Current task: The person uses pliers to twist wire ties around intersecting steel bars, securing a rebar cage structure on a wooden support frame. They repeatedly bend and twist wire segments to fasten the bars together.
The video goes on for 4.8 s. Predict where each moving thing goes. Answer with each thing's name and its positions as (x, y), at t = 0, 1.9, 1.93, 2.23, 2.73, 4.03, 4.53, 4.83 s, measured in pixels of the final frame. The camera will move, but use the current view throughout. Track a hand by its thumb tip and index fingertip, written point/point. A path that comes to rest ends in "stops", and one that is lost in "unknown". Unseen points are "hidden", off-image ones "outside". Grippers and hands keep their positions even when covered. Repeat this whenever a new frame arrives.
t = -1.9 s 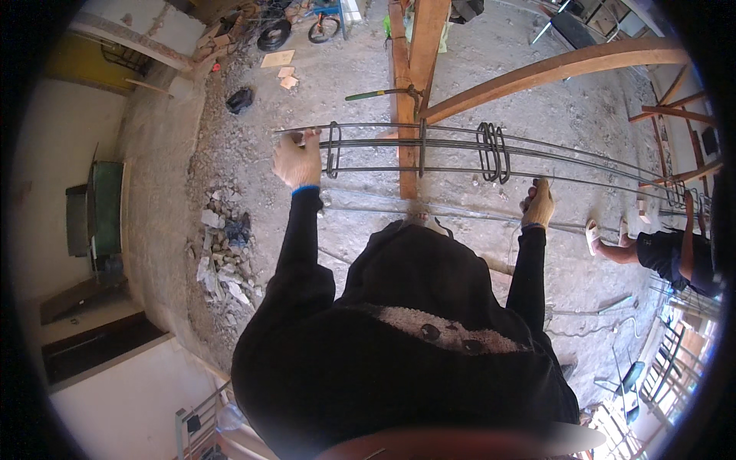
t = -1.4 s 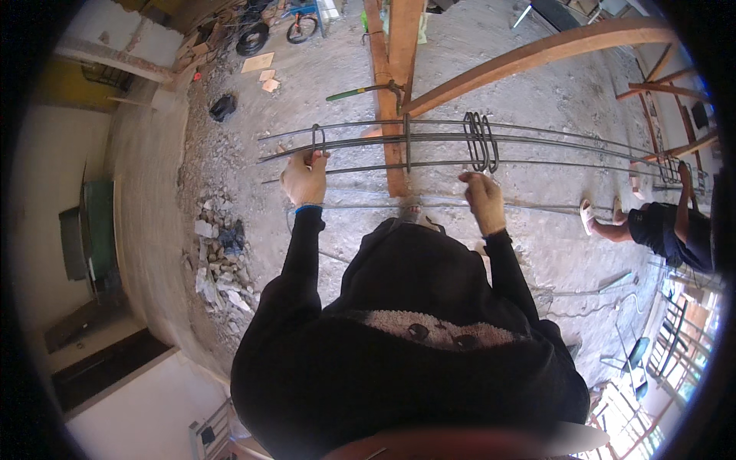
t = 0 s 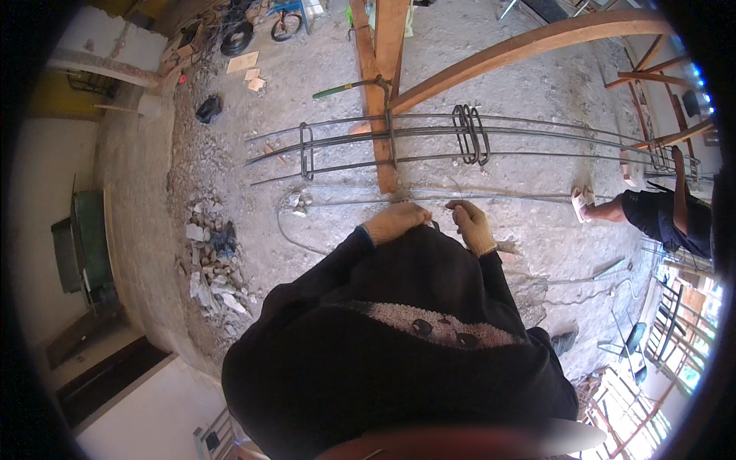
steel rebar cage: (425, 136) (431, 141) (435, 140) (444, 140) (448, 140) (441, 140) stops
thin tie wire: (446, 208) hidden hidden hidden hidden (412, 164) (425, 162) (444, 190)
rectangular steel stirrup: (391, 138) (391, 138) (391, 138) (391, 138) hidden (408, 147) (411, 139) (411, 139)
left hand: (425, 220)/(427, 215) (347, 129)/(339, 140) (348, 129)/(340, 139) (360, 130)/(351, 137) (353, 137)/(358, 135) (408, 123)/(411, 109) (390, 105)/(394, 87) (336, 156)/(334, 146)
right hand: (455, 208)/(448, 208) (440, 151)/(428, 153) (442, 151)/(431, 153) (457, 152)/(444, 154) (448, 155)/(442, 160) (413, 163)/(410, 171) (423, 170)/(426, 165) (448, 204)/(441, 204)

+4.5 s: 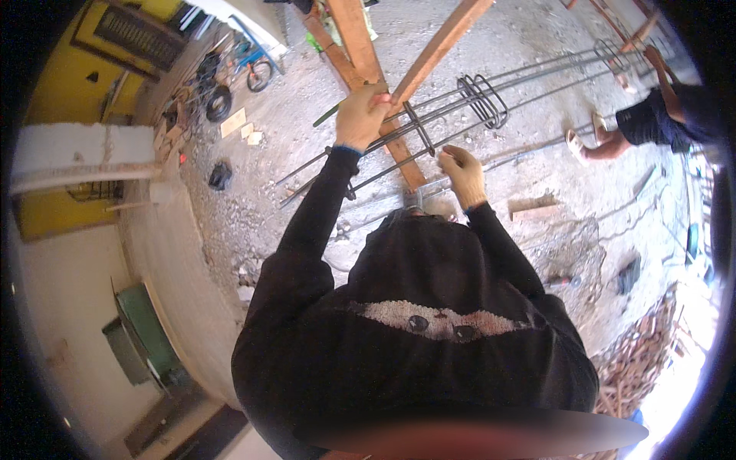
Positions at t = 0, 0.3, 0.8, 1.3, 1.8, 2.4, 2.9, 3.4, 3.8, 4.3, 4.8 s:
thin tie wire: (440, 146) (468, 166) (447, 164) (439, 145) (436, 147) (441, 148) stops
rectangular steel stirrup: (420, 129) (420, 129) (420, 129) (419, 124) (414, 123) (414, 116) (407, 118) stops
left hand: (386, 105)/(383, 88) (357, 171)/(352, 162) (409, 161)/(404, 153) (431, 140)/(427, 127) (433, 147)/(426, 140) (438, 148)/(430, 140) stops
right hand: (442, 153)/(443, 149) (478, 176)/(471, 180) (454, 169)/(454, 170) (443, 149)/(441, 147) (435, 150)/(436, 149) (438, 154)/(439, 155) (437, 159)/(440, 158) stops

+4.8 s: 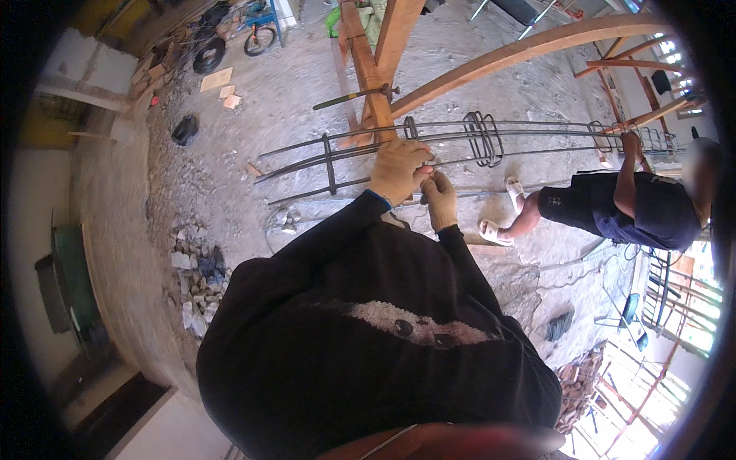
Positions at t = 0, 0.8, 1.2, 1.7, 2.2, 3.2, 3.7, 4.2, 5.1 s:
thin tie wire: (432, 168) (423, 175) (415, 169) (418, 173) hidden hidden (421, 181) (423, 179) hidden
left hand: (431, 171)/(428, 158) (427, 172)/(425, 161) (421, 173)/(424, 157) (419, 171)/(421, 162) (409, 164)/(410, 153) (416, 166)/(413, 154) (424, 174)/(430, 153) (420, 174)/(426, 151) (422, 176)/(423, 161)
right hand: (424, 180)/(421, 174) (427, 183)/(424, 179) (420, 175)/(418, 172) (421, 177)/(416, 176) (413, 180)/(408, 170) (416, 183)/(418, 167) (424, 185)/(418, 186) (423, 179)/(420, 183) (433, 248)/(433, 249)

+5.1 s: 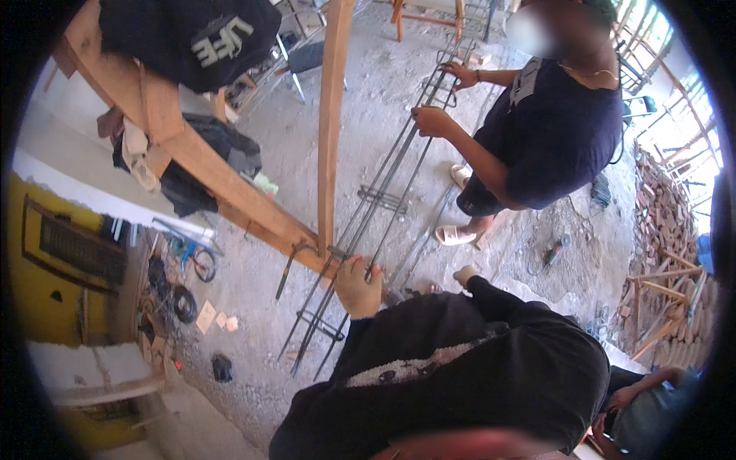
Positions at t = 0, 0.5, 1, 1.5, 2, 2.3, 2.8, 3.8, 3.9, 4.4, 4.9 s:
steel rebar cage: (368, 228) (363, 229) (362, 229) (366, 227) (367, 230) (368, 226) (370, 230) (376, 218) (376, 219) (390, 196) (404, 172)
rectangular steel stirrup: (340, 255) (336, 257) (334, 256) (341, 255) (353, 254) (368, 261) (353, 251) stops
rectangular steel stirrup: hidden hidden hidden hidden hidden hidden hidden (396, 202) (395, 204) (418, 156) (424, 137)
left hand: (378, 268)/(368, 260) (380, 268)/(370, 259) (380, 267)/(370, 259) (377, 267)/(368, 260) (377, 270)/(365, 258) (372, 275)/(325, 243) (376, 273)/(326, 247) (404, 196)/(355, 175) (405, 195)/(359, 172) (428, 155)/(386, 129) (433, 135)/(392, 110)
right hand: (457, 277)/(458, 277) (456, 281)/(462, 284) (454, 280)/(458, 282) (457, 281)/(462, 284) (459, 285)/(462, 287) (458, 282)/(462, 286) (460, 281)/(462, 287) (470, 279)/(471, 283) (472, 279)/(472, 282) (481, 290)/(480, 295) (481, 330)/(480, 332)

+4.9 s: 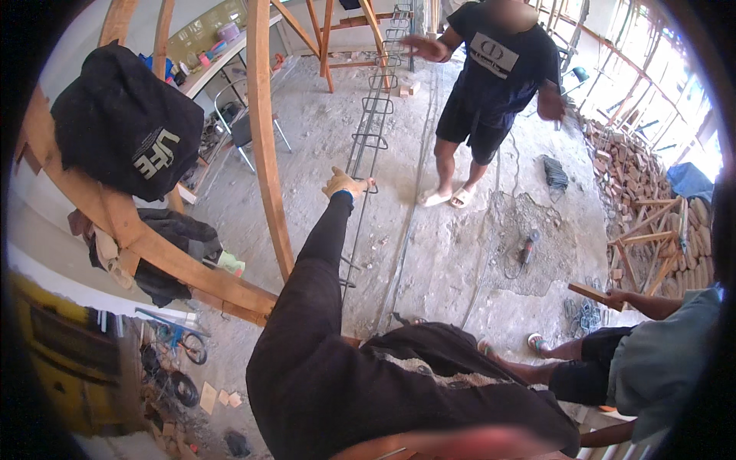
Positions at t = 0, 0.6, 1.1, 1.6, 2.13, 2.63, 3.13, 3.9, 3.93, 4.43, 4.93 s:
steel rebar cage: (354, 224) (345, 241) (340, 234) (342, 243) (332, 270) (333, 268) (333, 268) (340, 260) (339, 267) (330, 273) (334, 272)
thin tie wire: hidden hidden hidden hidden hidden hidden hidden hidden hidden (391, 289) (360, 302)
left hand: (372, 182)/(329, 168) (361, 253)/(313, 228) (365, 243)/(317, 233) (361, 252)/(308, 233) (353, 296)/(300, 276) (395, 319)/(367, 296) (393, 290)/(352, 273) (371, 233)/(320, 221) (370, 232)/(319, 221) (300, 303)/(289, 298) (343, 303)/(327, 293)
right hand: (473, 347)/(473, 349) (478, 348)/(479, 349) (476, 305)/(475, 308) (473, 342)/(474, 343) (475, 320)/(476, 321) (472, 319)/(475, 316) (451, 286)/(453, 289) (477, 326)/(480, 324) (476, 324)/(479, 322) (398, 293)/(398, 295) (368, 302)/(367, 307)

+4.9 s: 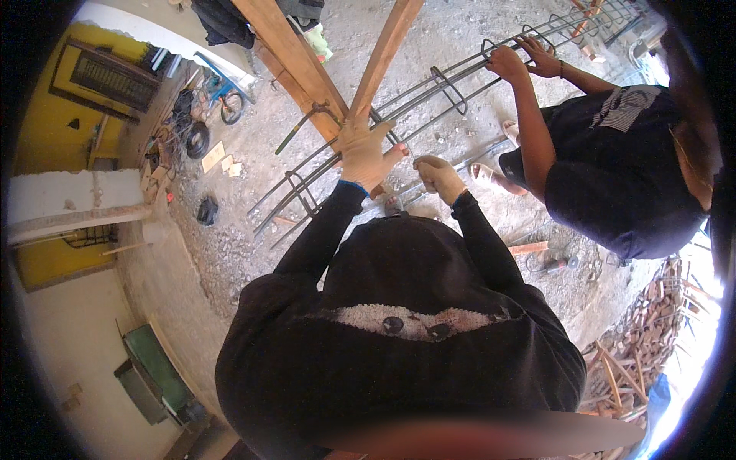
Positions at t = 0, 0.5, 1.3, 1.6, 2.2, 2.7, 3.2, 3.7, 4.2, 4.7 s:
thin tie wire: (413, 159) (410, 151) (408, 149) (404, 146) (405, 147) (405, 148) (406, 154) (396, 154) (384, 166) (390, 157)
left hand: (399, 146)/(391, 125) (401, 143)/(400, 136) (404, 153)/(401, 142) (400, 150)/(401, 137) (402, 144)/(404, 139) (402, 150)/(406, 137) (402, 148)/(408, 139) (396, 143)/(399, 139) (375, 153)/(375, 149) (375, 145)/(377, 143)
right hand: (420, 166)/(415, 168) (415, 161)/(413, 159) (415, 160)/(415, 149) (413, 155)/(412, 147) (407, 151)/(413, 153) (409, 155)/(409, 154) (415, 159)/(412, 163) (405, 148)/(401, 157) (389, 170)/(389, 174) (398, 155)/(391, 165)

